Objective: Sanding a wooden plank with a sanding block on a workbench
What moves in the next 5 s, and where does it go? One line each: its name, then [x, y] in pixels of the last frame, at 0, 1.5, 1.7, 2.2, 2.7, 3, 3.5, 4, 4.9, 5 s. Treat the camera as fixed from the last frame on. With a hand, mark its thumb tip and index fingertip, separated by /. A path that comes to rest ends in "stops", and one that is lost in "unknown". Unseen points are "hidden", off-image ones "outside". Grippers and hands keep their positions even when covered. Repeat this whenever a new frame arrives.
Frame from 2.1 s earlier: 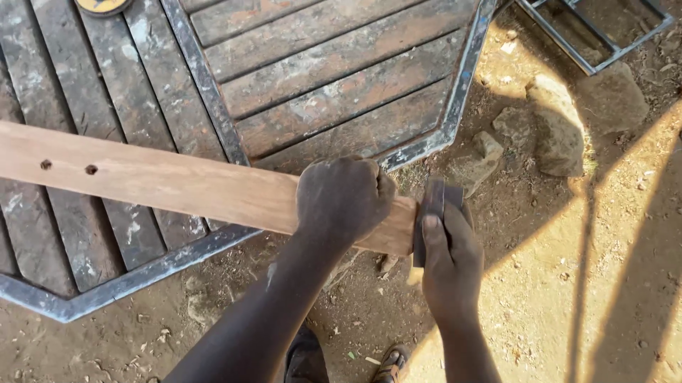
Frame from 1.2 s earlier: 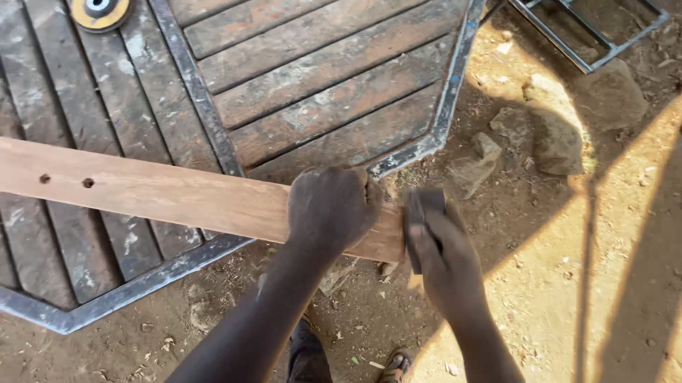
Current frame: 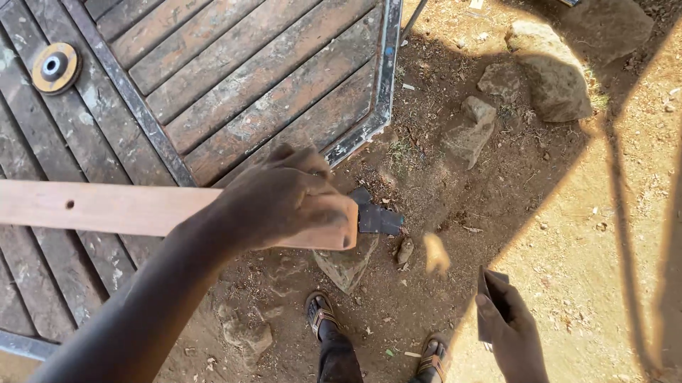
long wooden plank with drilled holes: [149, 210] [107, 216] stops
dark sandpaper sanding block: [490, 298] [364, 218] [366, 192] [358, 213] [364, 234] [367, 223] [358, 232] [365, 226] [360, 239] [363, 242]
left hand: [333, 216]/[334, 199] [299, 175]/[291, 200] [300, 175]/[288, 195] [300, 176]/[290, 194] [296, 176]/[290, 192] [300, 172]/[290, 187] [300, 181]/[293, 193] [302, 182]/[292, 192] [304, 184]/[290, 205] [303, 192]/[292, 207]
right hand: [481, 301]/[483, 279] [356, 235]/[344, 206] [359, 204]/[351, 203] [350, 225]/[339, 204] [355, 252]/[345, 232] [362, 239]/[352, 216] [351, 248]/[344, 246] [358, 244]/[351, 228] [355, 260]/[346, 238] [358, 265]/[347, 245]

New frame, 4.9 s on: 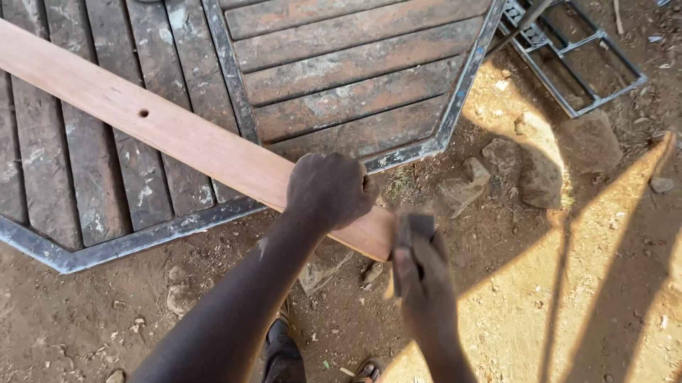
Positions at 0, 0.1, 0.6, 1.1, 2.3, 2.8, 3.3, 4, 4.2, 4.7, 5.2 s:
long wooden plank with drilled holes: [192, 140] [194, 141] [192, 140] [194, 143] [194, 141] [195, 142] [196, 142] [219, 102] [225, 108] [208, 104] [211, 102]
dark sandpaper sanding block: [411, 237] [411, 241] [406, 252] [418, 222] [413, 241] [416, 222] [413, 312] [432, 324] [444, 283] [426, 204] [424, 217]
left hand: [376, 176]/[348, 190] [372, 182]/[349, 192] [370, 181]/[349, 194] [377, 182]/[351, 197] [370, 186]/[347, 198] [363, 192]/[352, 199] [394, 225]/[364, 211] [407, 166]/[375, 175] [392, 143]/[356, 165] [376, 166]/[355, 171] [382, 149]/[362, 163]
right hand: [405, 253]/[395, 233] [404, 259]/[392, 240] [396, 266]/[386, 243] [412, 234]/[403, 219] [400, 258]/[390, 236] [405, 234]/[397, 222] [401, 339]/[396, 307] [421, 340]/[417, 307] [444, 295]/[428, 271] [416, 208]/[407, 205] [417, 228]/[407, 213]

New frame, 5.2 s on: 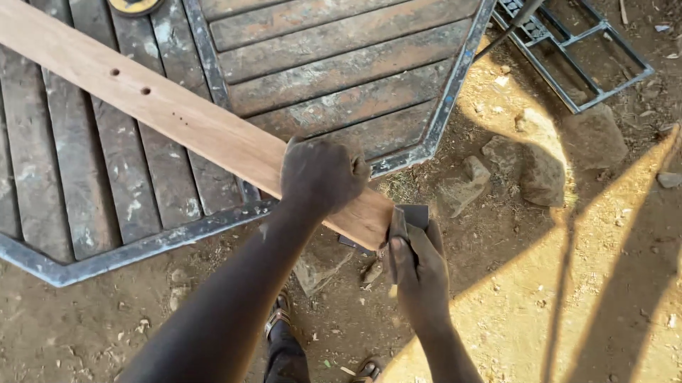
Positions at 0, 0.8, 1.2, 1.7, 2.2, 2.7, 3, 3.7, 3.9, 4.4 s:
dark sandpaper sanding block: [407, 229] [400, 228] [414, 208] [402, 221] [395, 235] [393, 244] [393, 248] [400, 251] [399, 242] [403, 232]
left hand: [364, 160]/[346, 173] [359, 162]/[341, 176] [360, 161]/[342, 178] [357, 165]/[339, 180] [355, 168]/[338, 180] [357, 168]/[339, 190] [355, 171]/[339, 187] [355, 175]/[338, 186] [358, 172]/[339, 189] [354, 175]/[339, 182]
right hand: [399, 240]/[390, 225] [392, 242]/[383, 233] [405, 218]/[396, 208] [395, 234]/[386, 227] [385, 249]/[377, 239] [388, 254]/[381, 238] [385, 256]/[385, 236] [394, 256]/[384, 248] [399, 244]/[383, 240] [405, 229]/[394, 231]

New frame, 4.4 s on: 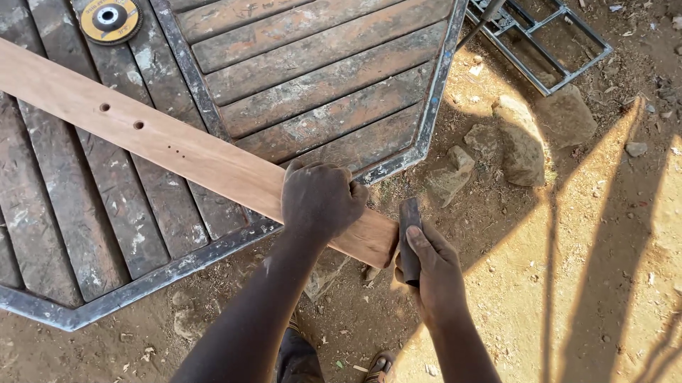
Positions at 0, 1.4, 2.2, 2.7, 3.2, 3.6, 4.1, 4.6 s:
dark sandpaper sanding block: [409, 234] [408, 249] [406, 266] [392, 275] [411, 224] [402, 245] [408, 231] [416, 212]
right hand: [410, 231]/[400, 234] [394, 266]/[388, 238] [393, 282]/[386, 250] [378, 292]/[372, 269] [405, 229]/[392, 225] [394, 261]/[384, 238] [396, 244]/[386, 238] [407, 223]/[397, 210]

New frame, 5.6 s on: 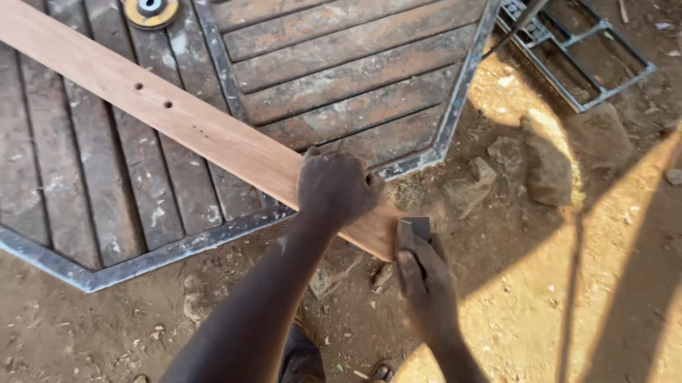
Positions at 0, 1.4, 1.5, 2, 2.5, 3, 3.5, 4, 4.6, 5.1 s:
long wooden plank with drilled holes: [206, 130] [211, 133] [211, 133] [210, 132] [209, 131] [209, 131] [208, 132] [210, 133] [244, 144] [276, 161]
dark sandpaper sanding block: [411, 240] [420, 233] [418, 227] [414, 246] [416, 242] [416, 242] [422, 233] [439, 198] [430, 345] [425, 282]
left hand: [376, 176]/[356, 181] [374, 175]/[355, 182] [373, 174]/[356, 180] [373, 172]/[355, 180] [372, 171]/[354, 178] [371, 170]/[355, 175] [373, 173]/[355, 179] [371, 179]/[361, 182] [405, 247]/[385, 217] [410, 173]/[370, 194]
right hand: [405, 254]/[394, 243] [414, 244]/[411, 216] [413, 239]/[404, 227] [402, 255]/[390, 253] [404, 254]/[396, 240] [404, 254]/[399, 236] [415, 245]/[408, 235] [431, 201]/[429, 192] [430, 342]/[430, 330] [429, 285]/[414, 287]

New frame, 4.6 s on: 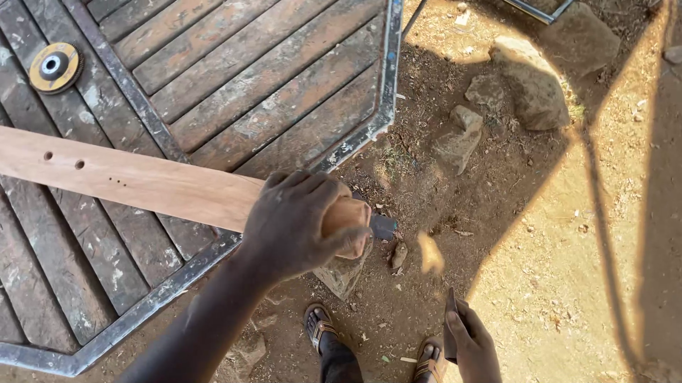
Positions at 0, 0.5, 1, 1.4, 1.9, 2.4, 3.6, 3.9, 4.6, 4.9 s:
long wooden plank with drilled holes: [144, 182] [180, 189] [190, 182] [186, 178] [194, 169] [189, 169] [113, 168] [104, 168] [39, 145] [15, 146]
dark sandpaper sanding block: [452, 319] [414, 260] [379, 222] [373, 227] [385, 233] [387, 232] [445, 331] [469, 273] [182, 229] [147, 252]
left hand: [367, 233]/[340, 207] [349, 151]/[317, 187] [355, 159]/[322, 190] [357, 160]/[322, 190] [355, 158]/[323, 187] [350, 156]/[324, 184] [353, 154]/[331, 176] [346, 113]/[330, 139] [29, 201]/outside [72, 195]/[33, 140]
right hand: [451, 316]/[449, 303] [419, 261]/[404, 269] [382, 220]/[365, 216] [376, 234]/[362, 223] [363, 268]/[373, 221] [380, 276]/[376, 218] [430, 306]/[422, 287] [460, 297]/[449, 257] [165, 270]/[181, 202] [128, 291]/[151, 227]

